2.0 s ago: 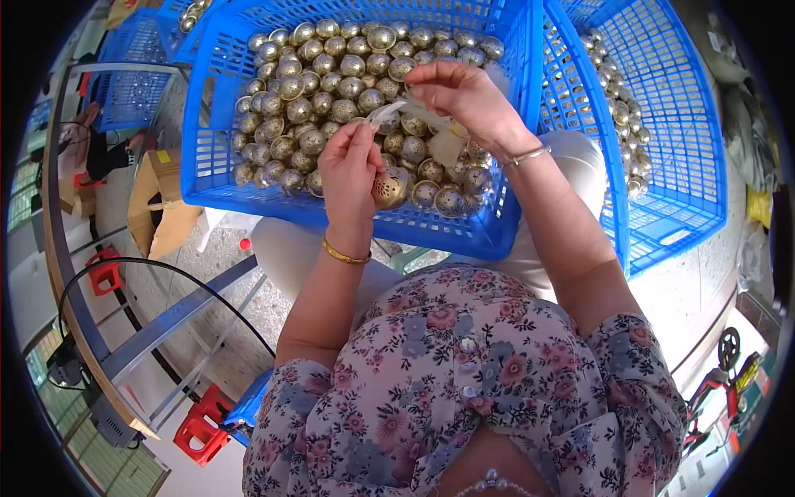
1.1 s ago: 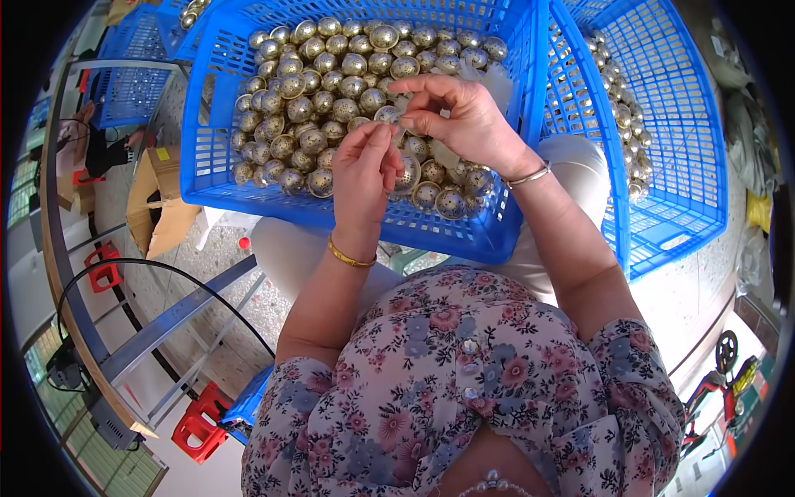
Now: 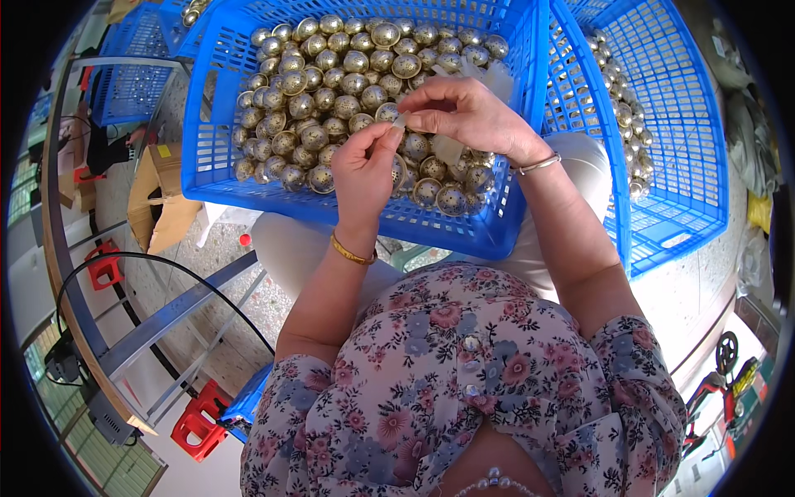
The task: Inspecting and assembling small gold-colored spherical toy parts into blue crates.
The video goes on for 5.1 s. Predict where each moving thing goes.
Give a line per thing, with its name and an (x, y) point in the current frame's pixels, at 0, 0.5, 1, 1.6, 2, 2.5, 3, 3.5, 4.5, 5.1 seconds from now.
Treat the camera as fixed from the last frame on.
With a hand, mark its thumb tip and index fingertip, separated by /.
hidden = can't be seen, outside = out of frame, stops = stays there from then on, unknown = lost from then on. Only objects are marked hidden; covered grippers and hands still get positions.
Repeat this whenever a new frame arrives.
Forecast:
gold perforated ball ornament: (390, 171) (390, 171) (393, 169) (391, 170) (391, 170) (398, 169) (385, 118) (400, 167) (408, 147) (417, 134)
sheer cream ribbon strip: (399, 122) (398, 122) (403, 119) (402, 123) (402, 126) (405, 123) (389, 121) (388, 138) (393, 120) (398, 113)
left hand: (398, 133)/(397, 129) (398, 131)/(398, 128) (402, 128)/(399, 128) (399, 130)/(396, 132) (398, 131)/(395, 136) (404, 139)/(409, 140) (380, 123)/(385, 120) (384, 135)/(384, 125) (387, 113)/(386, 109) (385, 115)/(392, 110)
right hand: (413, 122)/(403, 110) (408, 126)/(404, 119) (406, 112)/(408, 115) (409, 122)/(405, 118) (409, 117)/(408, 121) (419, 112)/(418, 112) (399, 141)/(403, 143) (408, 141)/(417, 132) (403, 128)/(393, 117) (415, 109)/(414, 109)

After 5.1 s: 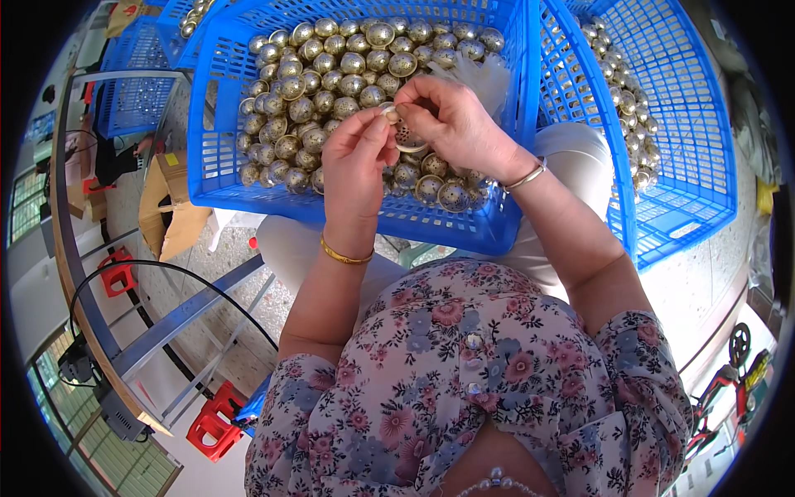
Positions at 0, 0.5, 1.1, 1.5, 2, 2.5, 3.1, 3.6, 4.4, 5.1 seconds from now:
gold perforated ball ornament: (409, 133) (404, 143) (398, 140) (417, 132) (424, 140) (440, 148) (646, 113) hidden hidden hidden
sheer cream ribbon strip: (389, 113) (389, 114) (384, 114) (385, 115) (403, 128) (404, 139) (661, 94) hidden hidden hidden
left hand: (376, 117)/(383, 111) (383, 121)/(378, 110) (379, 117)/(375, 116) (360, 116)/(357, 115) (399, 141)/(399, 124) (389, 149)/(387, 145) (351, 128)/(357, 125) (369, 137)/(371, 135) (359, 128)/(364, 127) (463, 125)/(456, 99)
right hand: (405, 108)/(405, 108) (402, 113)/(399, 121) (400, 115)/(391, 116) (414, 122)/(407, 121) (419, 129)/(414, 128) (427, 138)/(426, 131) (670, 95)/(660, 91) (610, 41)/(603, 27) (404, 97)/(404, 94) (437, 80)/(436, 78)

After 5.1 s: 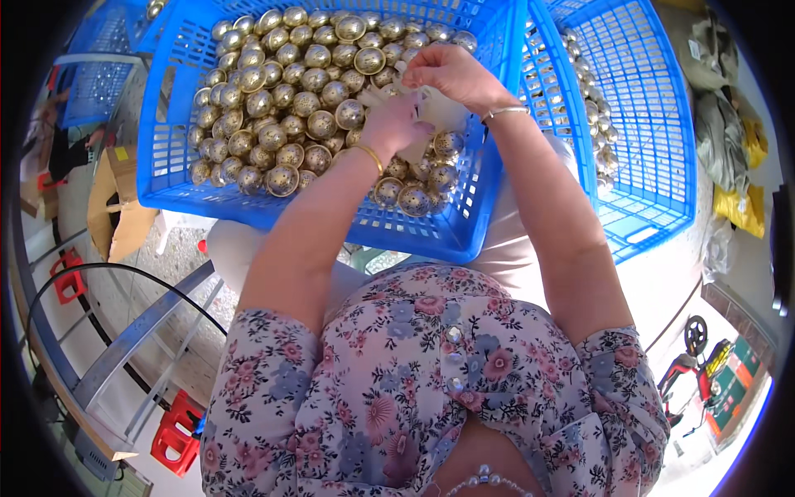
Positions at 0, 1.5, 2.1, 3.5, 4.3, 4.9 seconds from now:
gold perforated ball ornament: (369, 61) (369, 61) (369, 61) (373, 66) (345, 117) (343, 119)
sheer cream ribbon strip: (404, 77) (362, 130) (363, 137) (410, 94) (373, 111) (365, 122)
left hand: (428, 127)/(422, 100) (350, 137)/(351, 126) (348, 134)/(351, 127) (371, 79)/(378, 50) (368, 126)/(339, 93) (362, 130)/(335, 94)
right hand: (410, 80)/(409, 78) (376, 139)/(367, 135) (384, 139)/(371, 135) (414, 95)/(414, 98) (373, 111)/(371, 115) (363, 123)/(361, 126)

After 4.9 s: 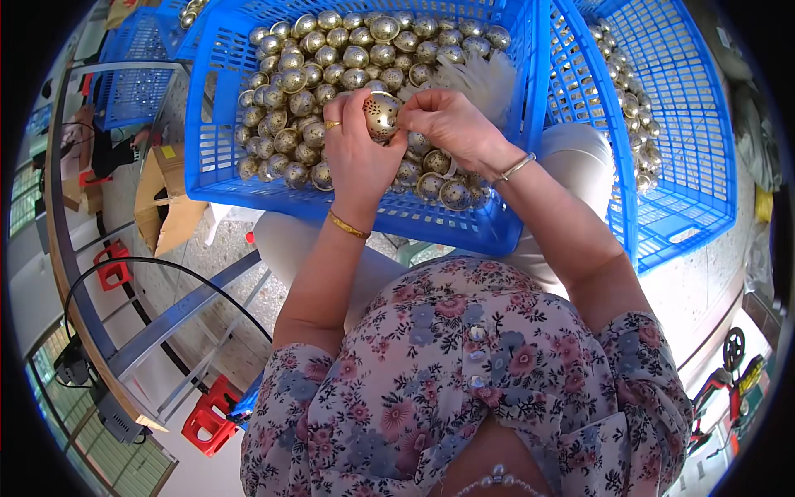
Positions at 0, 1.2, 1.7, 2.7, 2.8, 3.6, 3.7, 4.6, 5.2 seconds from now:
gold perforated ball ornament: (380, 116) (386, 96) (389, 105) (418, 155) (418, 155) (413, 185) (419, 160) (394, 176) (396, 160)
sheer cream ribbon strip: (400, 118) (401, 111) (398, 118) (419, 77) (419, 77) (420, 117) (416, 115) (400, 106) (402, 113)
left hand: (398, 125)/(369, 92) (394, 121)/(399, 106) (388, 119)/(390, 117) (410, 119)/(406, 103) (410, 118)/(409, 106) (420, 133)/(428, 137) (414, 121)/(425, 127) (392, 117)/(397, 116) (396, 122)/(402, 118)
right hand: (398, 119)/(397, 122) (403, 119)/(401, 116) (403, 126)/(403, 124) (401, 104)/(390, 105) (402, 104)/(391, 104) (424, 96)/(414, 90) (418, 93)/(409, 91) (424, 76)/(413, 87) (409, 113)/(410, 107)

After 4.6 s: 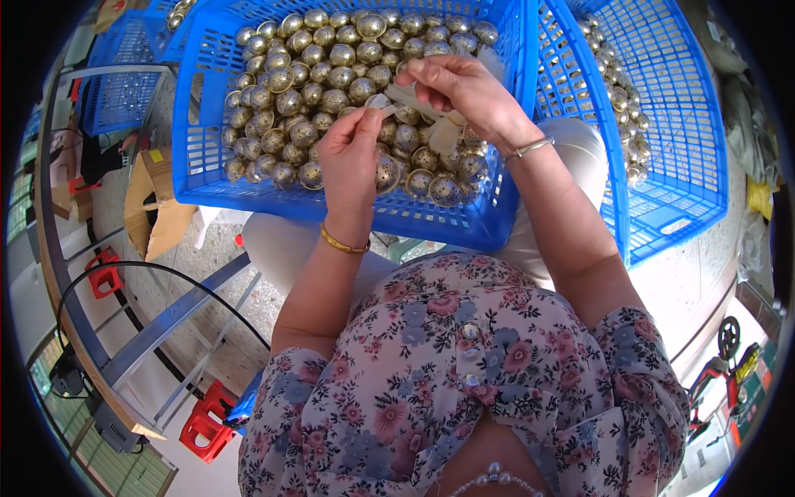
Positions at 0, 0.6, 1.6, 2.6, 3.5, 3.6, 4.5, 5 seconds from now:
gold perforated ball ornament: (383, 173) (384, 156) (384, 154) (384, 138) (387, 144) (399, 146) (427, 192) (417, 166)
sheer cream ribbon strip: (388, 102) (390, 110) (384, 105) (384, 101) (330, 109) (339, 119) (398, 156) (384, 123)
left hand: (380, 114)/(385, 113) (385, 119)/(390, 114) (389, 118)/(384, 116) (373, 103)/(390, 105) (321, 105)/(309, 78) (330, 116)/(320, 83) (400, 151)/(395, 142) (379, 130)/(377, 120)
right hand: (412, 71)/(401, 83) (398, 109)/(398, 103) (403, 103)/(394, 101) (397, 121)/(400, 117) (391, 115)/(397, 109) (399, 112)/(411, 109) (415, 149)/(432, 116) (400, 128)/(397, 129)

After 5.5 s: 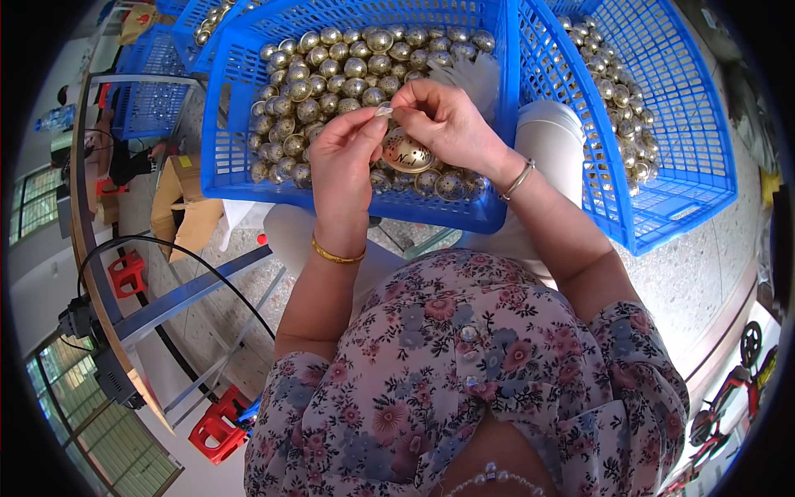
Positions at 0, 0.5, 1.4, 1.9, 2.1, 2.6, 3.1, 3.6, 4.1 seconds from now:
gold perforated ball ornament: (409, 149) (418, 163) (410, 154) (416, 132) (431, 140) (445, 133) (548, 82) hidden hidden
sheer cream ribbon strip: (384, 112) (389, 110) (387, 108) (390, 112) (395, 115) (406, 121) (521, 27) hidden hidden
left hand: (379, 121)/(377, 110) (386, 117)/(385, 113) (380, 114)/(382, 114) (370, 109)/(373, 103) (389, 117)/(382, 88) (395, 132)/(393, 125) (319, 95)/(333, 91) (340, 135)/(348, 138) (357, 124)/(363, 125)
right hand: (397, 114)/(395, 115) (401, 111)/(394, 114) (399, 114)/(390, 114) (412, 116)/(410, 119) (416, 117)/(414, 120) (431, 119)/(425, 111) (575, 46)/(562, 37) (636, 84)/(633, 78) (419, 74)/(418, 73)

